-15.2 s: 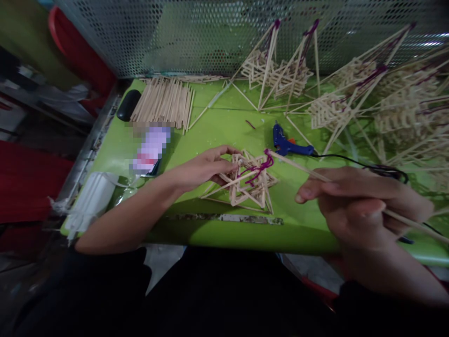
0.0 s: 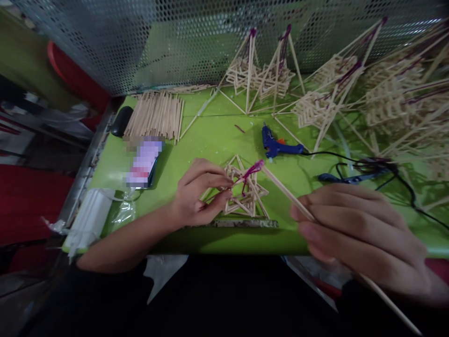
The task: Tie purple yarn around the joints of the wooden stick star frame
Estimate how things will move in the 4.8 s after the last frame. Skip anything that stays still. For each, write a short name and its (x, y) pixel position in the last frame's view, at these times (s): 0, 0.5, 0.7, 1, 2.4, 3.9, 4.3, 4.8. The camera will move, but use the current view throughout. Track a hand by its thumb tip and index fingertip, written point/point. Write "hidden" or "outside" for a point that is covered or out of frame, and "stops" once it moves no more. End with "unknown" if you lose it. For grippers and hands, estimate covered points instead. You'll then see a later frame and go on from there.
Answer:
long wooden stick: hidden (291, 207) (288, 206) (285, 207) stops
purple yarn: (252, 170) (249, 163) (249, 164) (248, 164) (248, 164) (241, 164) (246, 163) (249, 163)
left hand: (229, 190)/(232, 186) (235, 188)/(241, 183) (235, 189)/(242, 181) (235, 188)/(244, 182) (252, 190)/(251, 175) (248, 189)/(245, 171) (251, 182)/(247, 174) (250, 179)/(248, 176)

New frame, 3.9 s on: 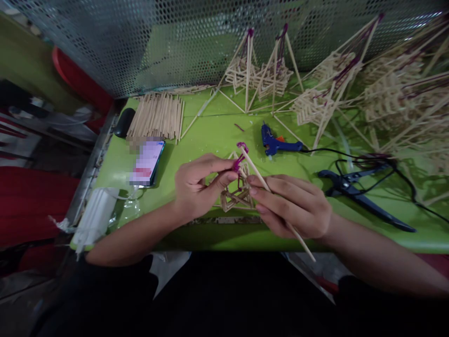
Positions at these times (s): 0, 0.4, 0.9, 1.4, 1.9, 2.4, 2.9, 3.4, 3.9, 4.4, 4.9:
long wooden stick: (276, 201) (280, 202) (279, 202) (278, 201) (277, 201) (276, 200) (278, 195) (276, 193) (278, 194) (285, 194) (288, 192)
purple yarn: (239, 161) (244, 160) (246, 160) (246, 160) (246, 159) (246, 158) (245, 155) (244, 153) (243, 153) (242, 150) (241, 149)
left hand: (246, 184)/(243, 167) (249, 178)/(245, 171) (248, 175)/(246, 172) (249, 174)/(244, 169) (250, 176)/(243, 169) (249, 175)/(243, 169) (250, 175)/(246, 165) (248, 171)/(243, 168) (248, 172)/(245, 167) (247, 170)/(249, 166) (251, 174)/(247, 164)
right hand: (258, 204)/(249, 199) (258, 204)/(250, 197) (258, 203)/(250, 199) (259, 203)/(249, 200) (259, 203)/(250, 200) (259, 203)/(249, 200) (261, 201)/(252, 201) (257, 199)/(250, 190) (257, 208)/(251, 183) (259, 214)/(260, 175) (260, 210)/(262, 176)

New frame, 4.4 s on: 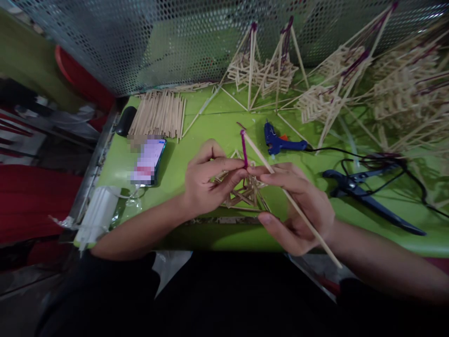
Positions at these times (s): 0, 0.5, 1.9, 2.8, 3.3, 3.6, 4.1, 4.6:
long wooden stick: (289, 196) (293, 194) (290, 193) (282, 195) (296, 194) (290, 195) (276, 193) (300, 184)
right hand: (261, 216)/(263, 176) (263, 212)/(265, 177) (260, 205)/(264, 175) (256, 207)/(256, 173) (262, 205)/(270, 169) (258, 204)/(264, 168) (255, 200)/(254, 175) (263, 180)/(276, 147)

